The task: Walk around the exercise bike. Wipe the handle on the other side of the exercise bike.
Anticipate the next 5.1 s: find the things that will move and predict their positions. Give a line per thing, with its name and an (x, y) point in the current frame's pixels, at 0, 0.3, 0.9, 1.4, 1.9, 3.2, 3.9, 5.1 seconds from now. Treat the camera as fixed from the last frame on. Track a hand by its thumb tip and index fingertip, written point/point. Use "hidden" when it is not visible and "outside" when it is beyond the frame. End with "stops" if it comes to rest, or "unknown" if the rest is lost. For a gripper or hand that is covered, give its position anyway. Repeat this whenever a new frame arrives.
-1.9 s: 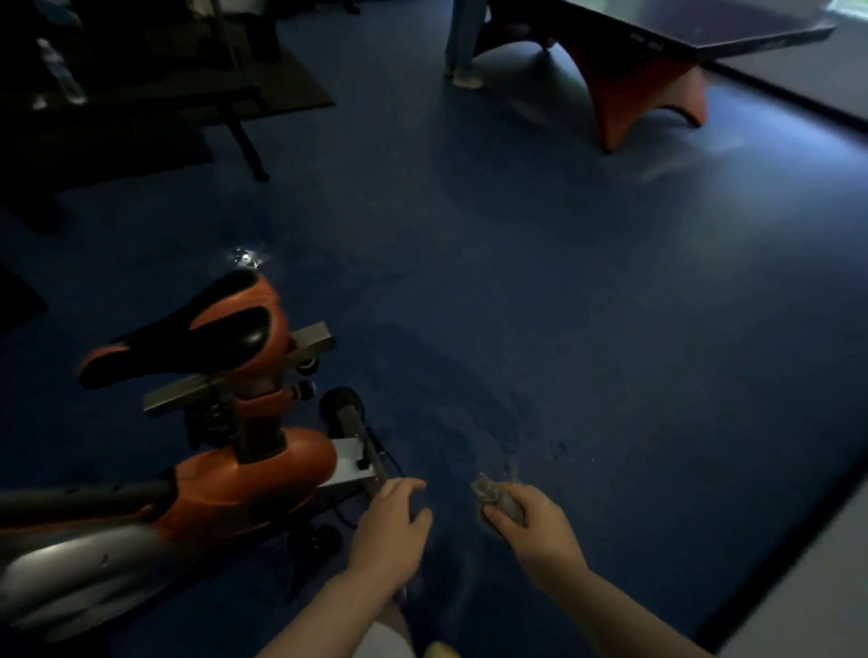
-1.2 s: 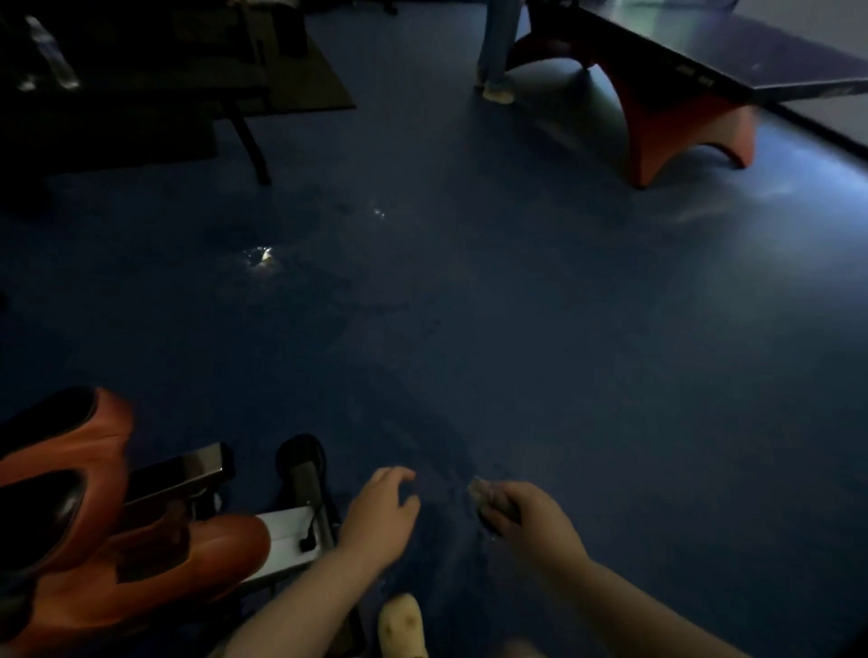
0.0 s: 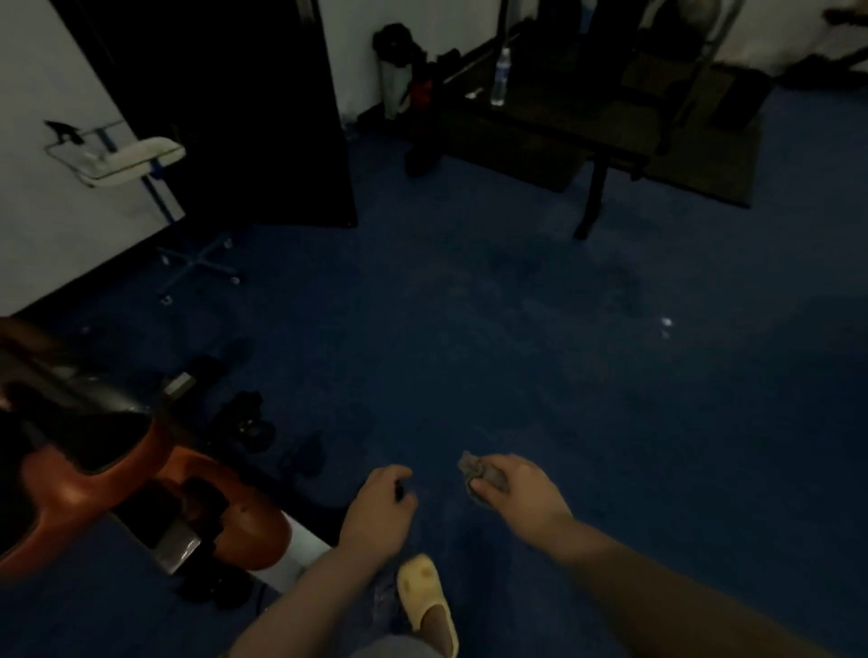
gray cleaning rag: (481, 475) (477, 367) (463, 264) (368, 250) (234, 192) outside outside outside
left hand: (413, 489)/(412, 470) (411, 398)/(407, 385) (412, 308)/(400, 304) (341, 296)/(330, 298) (213, 225)/(195, 228) outside outside outside
right hand: (474, 477)/(476, 463) (471, 371)/(470, 362) (460, 263)/(453, 263) (365, 251)/(357, 252) (232, 195)/(222, 197) outside outside outside

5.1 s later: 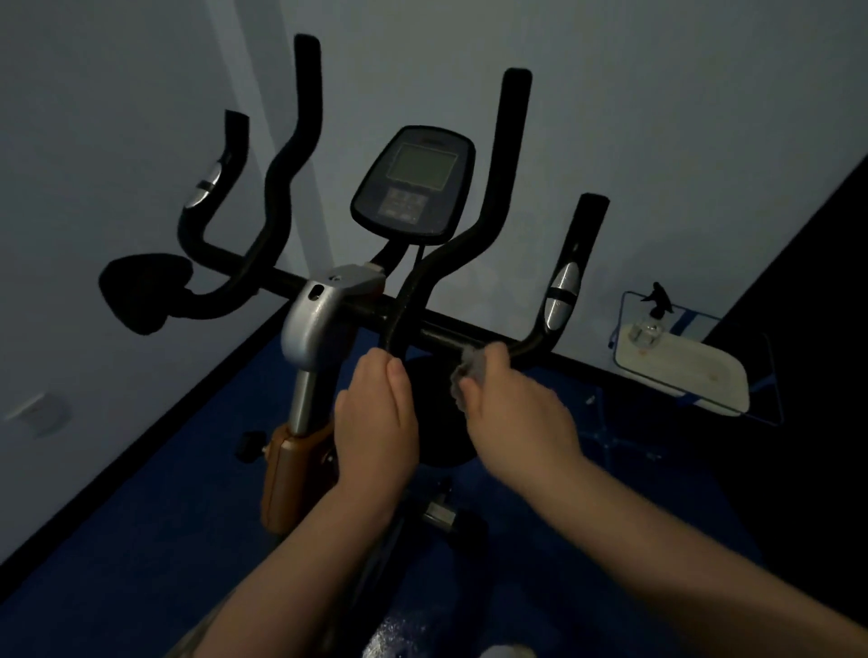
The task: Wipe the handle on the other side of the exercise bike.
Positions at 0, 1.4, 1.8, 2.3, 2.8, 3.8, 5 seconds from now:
gray cleaning rag: (468, 373) (428, 334) (429, 336) (536, 302) (526, 330) (553, 269) (559, 280)
left hand: (393, 357)/(405, 391) (398, 335)/(403, 322) (400, 335)/(405, 323) (479, 298)/(487, 290) (494, 305)/(490, 324) stops
right hand: (462, 368)/(473, 365) (420, 327)/(429, 325) (419, 321)/(422, 319) (546, 294)/(531, 288) (531, 322)/(523, 310) (550, 249)/(558, 238) (553, 298)/(599, 264)

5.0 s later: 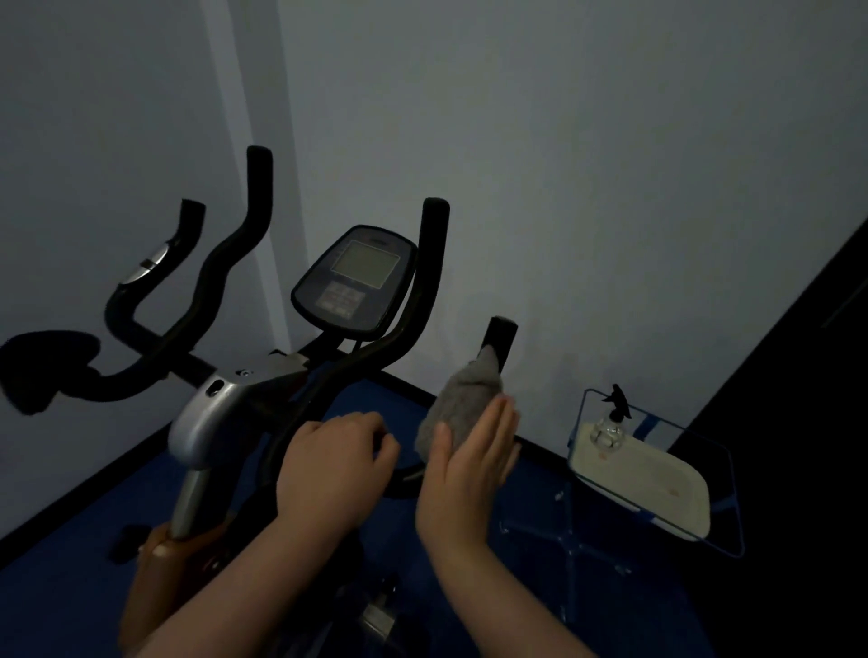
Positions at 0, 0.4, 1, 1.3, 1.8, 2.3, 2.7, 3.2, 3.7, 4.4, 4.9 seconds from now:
gray cleaning rag: (458, 404) (445, 435) (430, 433) (415, 471) (341, 451) (424, 465) (396, 440) (282, 425) (273, 449) (263, 450) (355, 363)
left hand: (389, 427)/(382, 448) (384, 426)/(378, 444) (360, 421)/(368, 426) (306, 452)/(310, 442) (266, 463)/(276, 460) (267, 464)/(278, 460) (266, 464)/(274, 462) (230, 476)/(239, 485) (229, 484)/(247, 501) (253, 484)/(248, 505) (283, 423)/(286, 415)
right hand: (449, 423)/(501, 392) (429, 462)/(422, 421) (444, 397)/(454, 422) (425, 483)/(426, 460) (337, 469)/(354, 451) (410, 449)/(433, 445) (377, 415)/(405, 419) (283, 462)/(273, 436) (256, 465)/(268, 445) (245, 462)/(262, 445) (348, 348)/(360, 341)

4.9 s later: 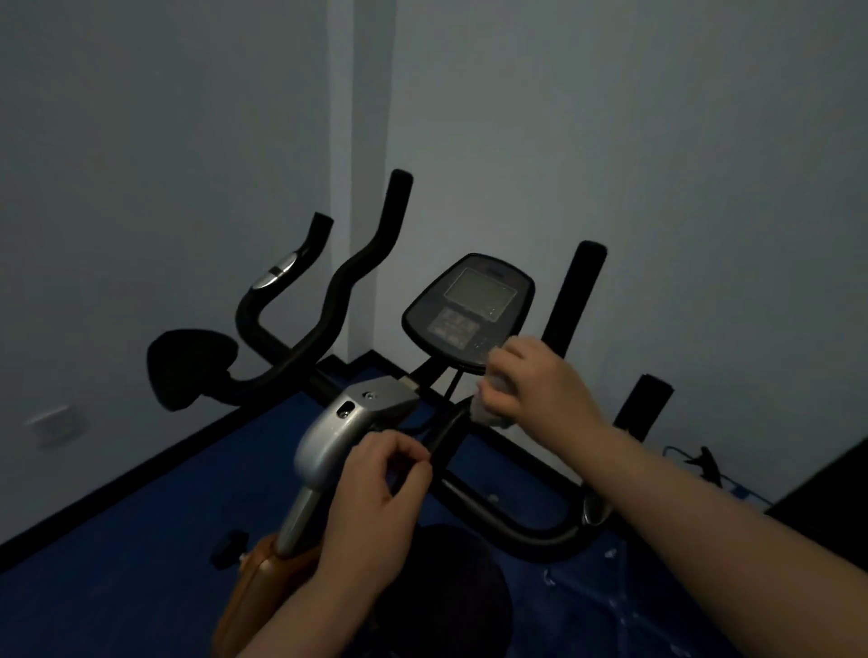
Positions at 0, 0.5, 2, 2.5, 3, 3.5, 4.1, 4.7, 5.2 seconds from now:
gray cleaning rag: (488, 404) (539, 357) (509, 386) (547, 345) (542, 364) (559, 352) (609, 258) (599, 308) (570, 265)
left hand: (430, 465)/(433, 457) (455, 427)/(471, 406) (446, 406)/(459, 399) (522, 375)/(532, 369) (511, 377)/(514, 381) (510, 381)/(514, 379) (509, 377)/(513, 381) stops
right hand: (482, 388)/(495, 382) (534, 346)/(543, 326) (495, 378)/(501, 362) (544, 345)/(547, 335) (526, 355)/(531, 345) (544, 341)/(554, 352) (598, 259)/(610, 241) (601, 291)/(604, 274) (557, 266)/(568, 240)

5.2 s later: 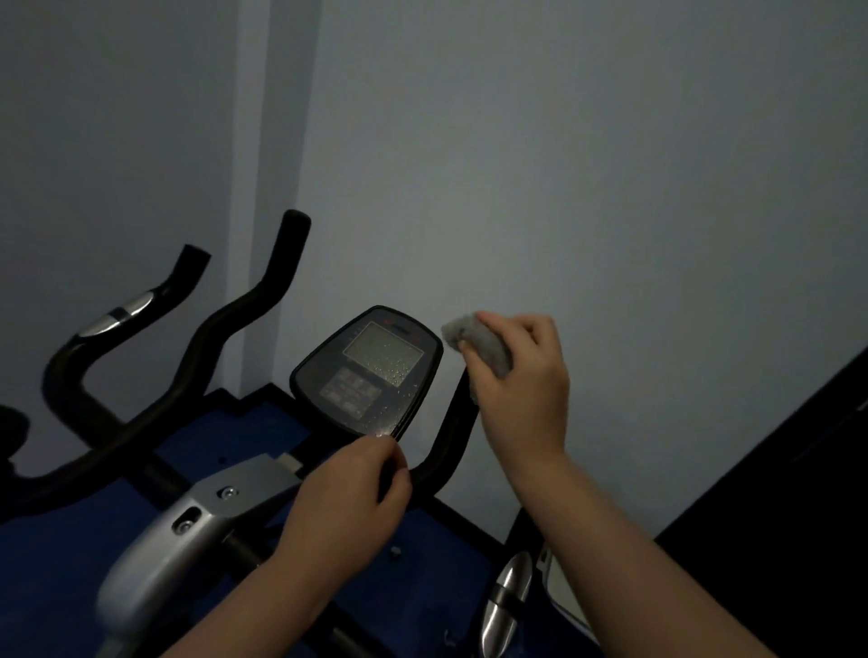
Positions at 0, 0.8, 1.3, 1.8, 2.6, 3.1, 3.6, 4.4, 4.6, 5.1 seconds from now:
gray cleaning rag: (479, 346) (448, 385) (429, 461) (406, 485) (279, 526) (259, 549) (276, 510) (272, 535) (249, 555) (243, 568)
left hand: (407, 469)/(406, 480) (406, 460)/(402, 468) (386, 475)/(383, 483) (305, 520)/(323, 516) outside outside outside outside outside outside/(244, 648)
right hand: (465, 346)/(478, 318) (438, 383)/(453, 381) (409, 440)/(414, 448) (388, 475)/(394, 466) (260, 556)/(253, 516) (242, 581)/(260, 540) (266, 536)/(275, 504) (265, 563)/(236, 547) (240, 576)/(217, 552) (242, 575)/(230, 550)

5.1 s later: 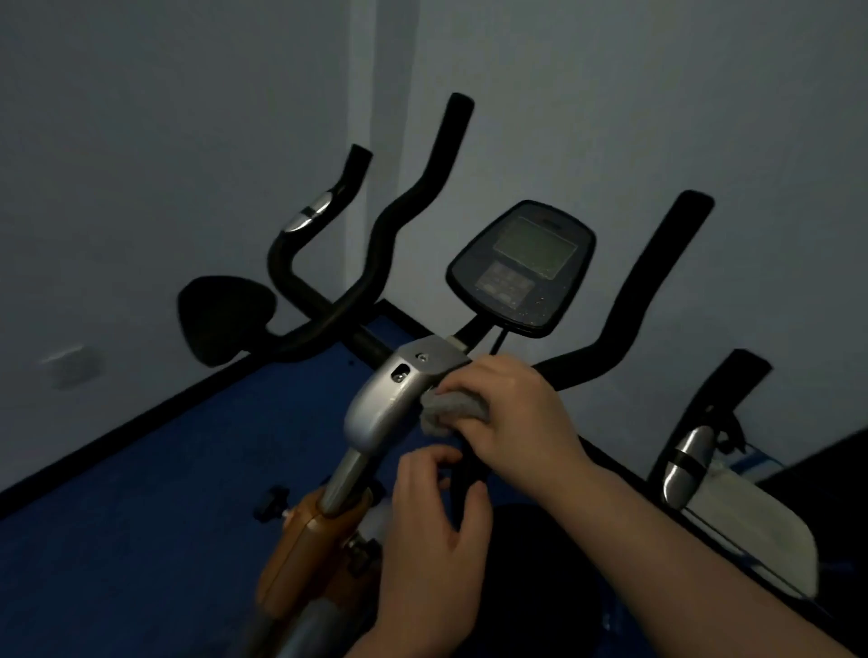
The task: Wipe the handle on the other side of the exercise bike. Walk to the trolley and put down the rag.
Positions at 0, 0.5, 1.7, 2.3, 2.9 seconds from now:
gray cleaning rag: (452, 410) (557, 492) outside outside (854, 567)
left hand: (484, 482)/(475, 459) (485, 515)/(475, 472) outside outside (817, 555)/(812, 547)
right hand: (452, 415)/(440, 396) (537, 490)/(551, 462) outside outside (852, 563)/(851, 560)

